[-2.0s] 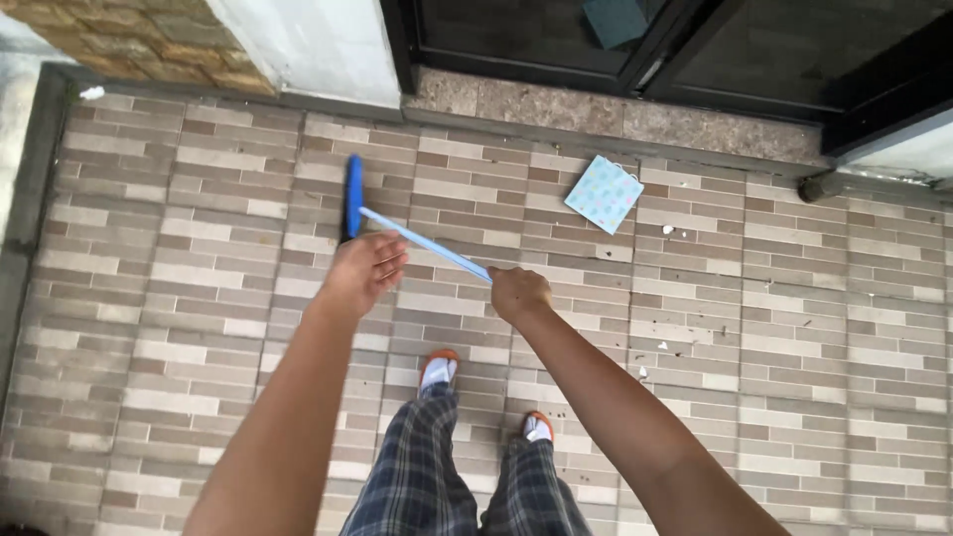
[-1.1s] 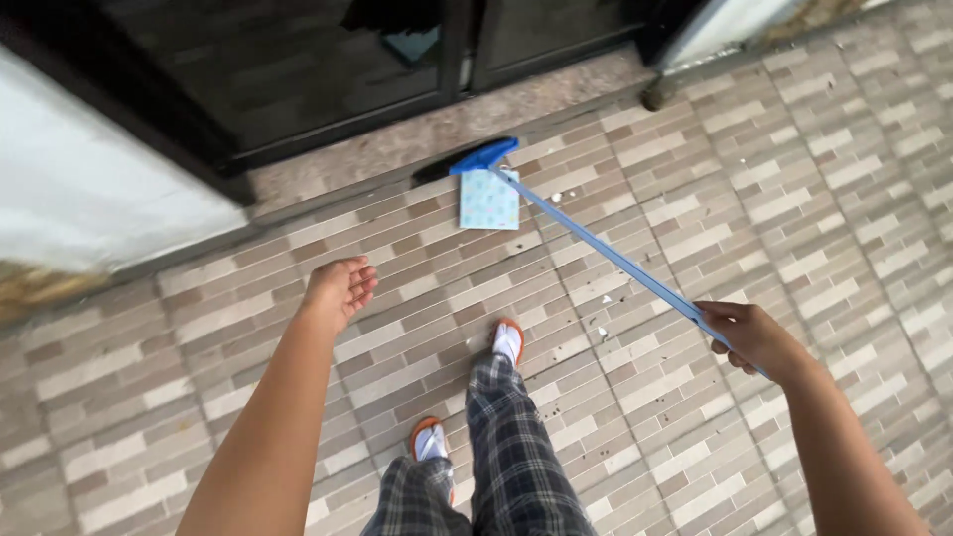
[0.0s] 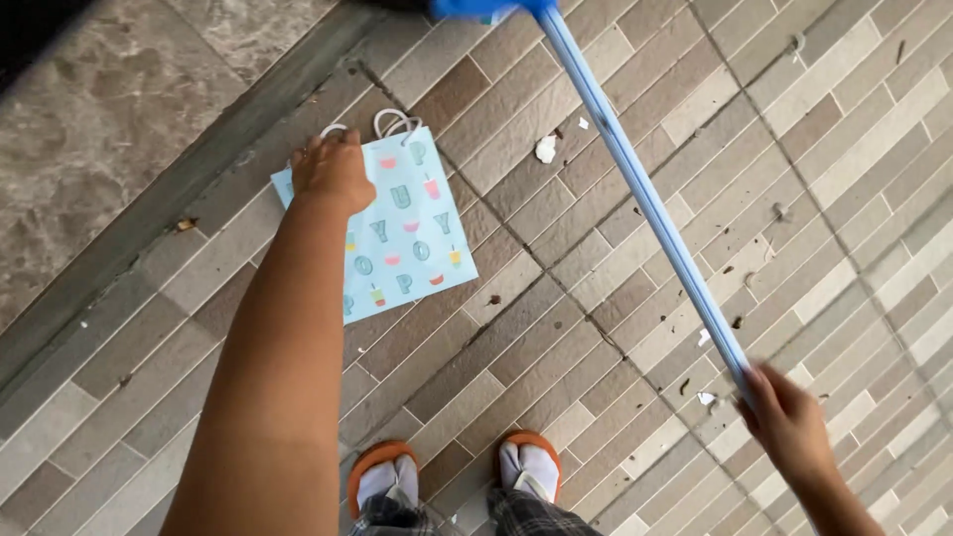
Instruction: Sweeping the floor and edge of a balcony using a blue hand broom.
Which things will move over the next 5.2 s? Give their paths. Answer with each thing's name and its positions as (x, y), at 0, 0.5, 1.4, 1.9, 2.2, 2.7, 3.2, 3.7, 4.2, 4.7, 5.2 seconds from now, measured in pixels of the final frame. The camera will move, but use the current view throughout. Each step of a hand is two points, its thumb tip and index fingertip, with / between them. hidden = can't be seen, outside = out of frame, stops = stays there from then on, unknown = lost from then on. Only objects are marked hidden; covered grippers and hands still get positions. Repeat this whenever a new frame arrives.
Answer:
blue broom with black bristles: (618, 146) (652, 161) (844, 396) (433, 516) (652, 256) outside (492, 478) (534, 529) (682, 418) outside outside
light blue patterned paper gift bag: (381, 223) (241, 226) outside outside outside outside outside outside outside outside outside
left hand: (362, 180)/(357, 141) (227, 256)/(221, 221) outside outside outside unknown
right hand: (756, 373)/(740, 373) (800, 363)/(790, 372) outside outside/(535, 517) (818, 420)/(805, 400) outside outside/(605, 523) outside (786, 503)/(762, 466) outside outside

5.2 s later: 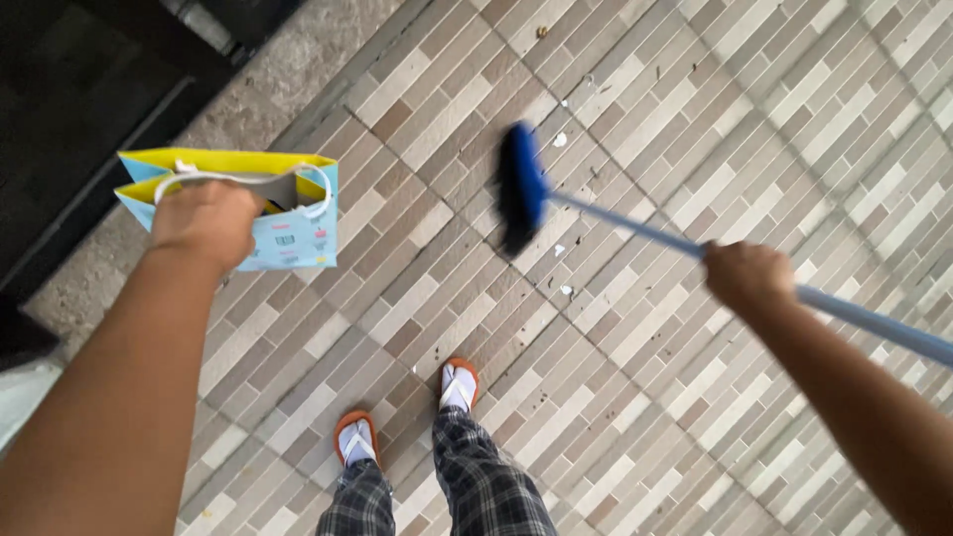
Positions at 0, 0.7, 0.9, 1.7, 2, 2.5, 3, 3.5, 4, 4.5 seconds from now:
blue broom with black bristles: (663, 238) (548, 152) (642, 82) (781, 35) outside (769, 36) outside (797, 89) outside outside
light blue patterned paper gift bag: (259, 211) (326, 37) outside outside outside outside outside outside outside outside
left hand: (234, 232)/(250, 219) (309, 66)/(323, 63) (304, 17)/(318, 15) outside outside outside outside outside outside outside
right hand: (711, 265)/(715, 248) (583, 175)/(581, 161) (668, 110)/(675, 118) (832, 69)/(831, 77) outside (825, 129)/(837, 130) (703, 12)/(697, 19) (782, 212)/(765, 230) outside outside

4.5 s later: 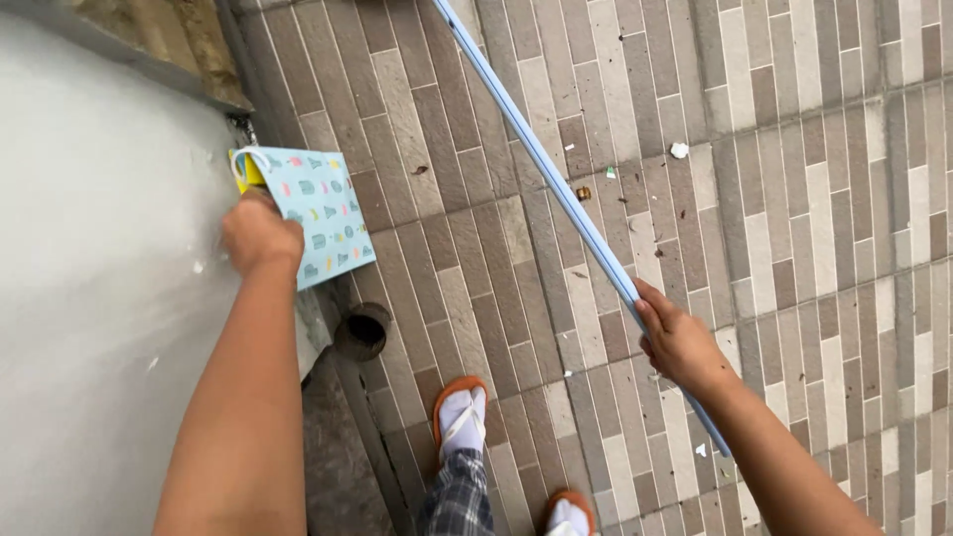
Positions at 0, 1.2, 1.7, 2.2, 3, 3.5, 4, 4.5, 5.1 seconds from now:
blue broom with black bristles: (548, 167) outside outside outside outside outside outside outside outside
light blue patterned paper gift bag: (310, 213) (401, 397) stops
left hand: (286, 226)/(277, 213) outside outside outside outside outside outside outside outside
right hand: (638, 307)/(629, 286) outside outside outside outside outside outside outside outside

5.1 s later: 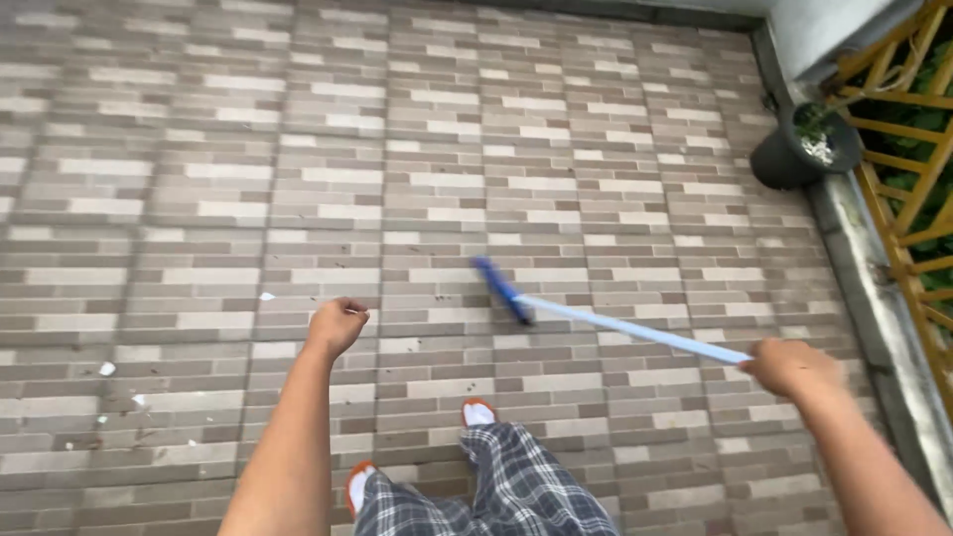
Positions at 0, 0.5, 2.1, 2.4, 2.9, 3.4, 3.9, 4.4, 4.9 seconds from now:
blue broom with black bristles: (610, 323) (608, 305) (646, 123) (606, 152) (458, 198) (664, 126) (720, 195) (686, 156) (653, 118)
left hand: (363, 315)/(360, 312) (361, 364)/(356, 362) (417, 183)/(413, 187) (443, 199)/(435, 201) (442, 180)/(436, 182) (491, 138)/(485, 144) (553, 153)/(551, 156) (518, 133)/(514, 137) (497, 124)/(492, 129)
right hand: (728, 363)/(749, 360) (681, 325)/(684, 328) (711, 126)/(714, 123) (667, 164)/(669, 167) (547, 205)/(543, 208) (754, 156)/(764, 166) (757, 231)/(757, 240) (530, 237)/(527, 242) (763, 160)/(763, 158)

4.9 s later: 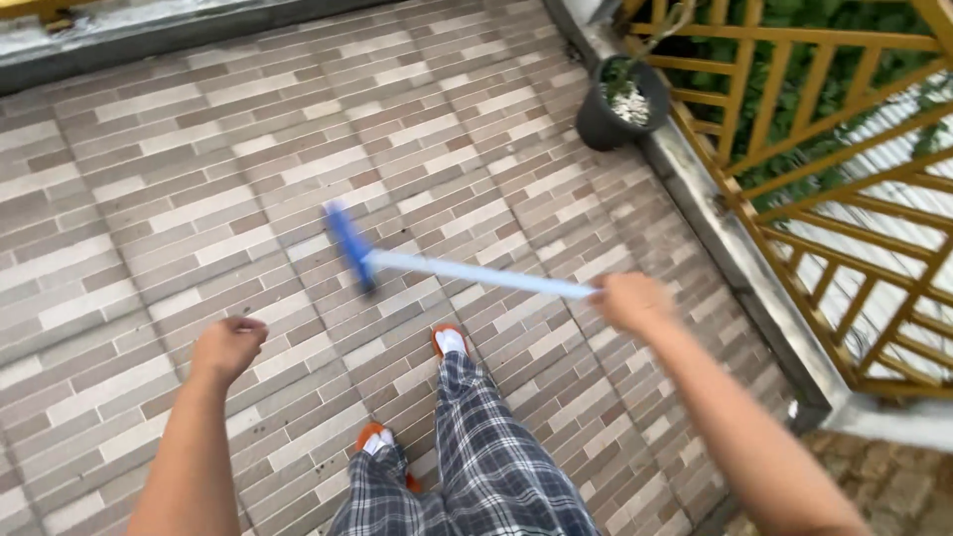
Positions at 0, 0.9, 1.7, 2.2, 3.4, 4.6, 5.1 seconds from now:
blue broom with black bristles: (454, 271) (306, 328) (316, 72) (135, 288) (60, 60) outside outside
left hand: (265, 332)/(263, 333) (263, 346)/(254, 350) (133, 324)/(129, 327) (123, 372)/(127, 377) (146, 374)/(151, 381) (115, 330)/(115, 338) (100, 273)/(99, 280)
right hand: (591, 303)/(589, 289) (404, 294)/(407, 295) (377, 59)/(383, 61) (230, 201)/(236, 201) outside outside outside

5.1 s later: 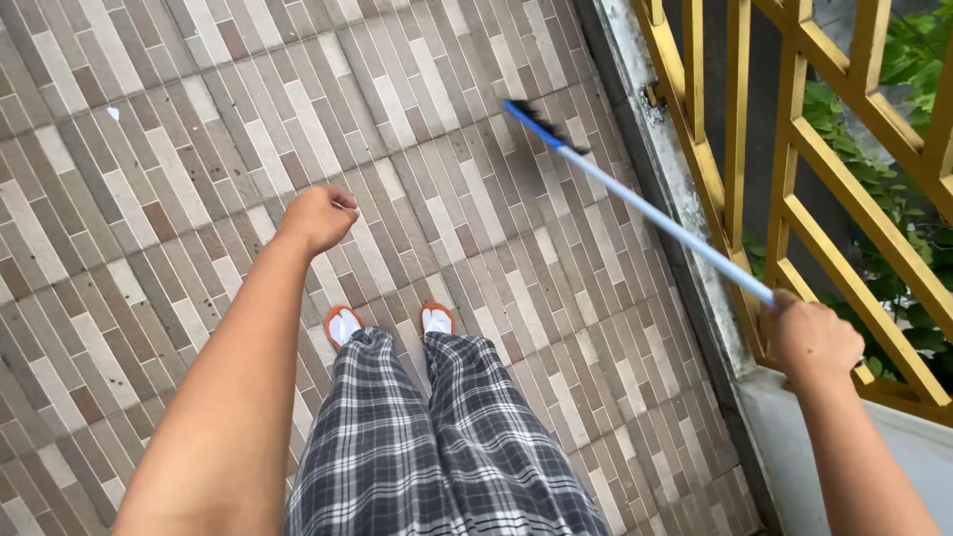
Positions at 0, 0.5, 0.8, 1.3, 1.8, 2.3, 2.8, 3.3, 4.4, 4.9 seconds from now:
blue broom with black bristles: (648, 210) (684, 212) (657, 215) (657, 176) (384, 149) (620, 177) (294, 143) (427, 224) (216, 261) outside
left hand: (351, 215)/(350, 207) (319, 223)/(315, 217) (336, 227)/(333, 220) (319, 228)/(316, 217) (287, 242)/(282, 233) (239, 214)/(238, 208) (191, 190)/(196, 191) (87, 206)/(92, 206) (148, 266)/(151, 265) (190, 348)/(193, 346)
right hand: (767, 309)/(769, 297) (806, 301)/(819, 288) (718, 272)/(723, 274) (721, 223)/(729, 227) (502, 202)/(508, 202) (695, 236)/(707, 241) (385, 221)/(399, 226) (558, 300)/(563, 285) (263, 143)/(265, 149) outside

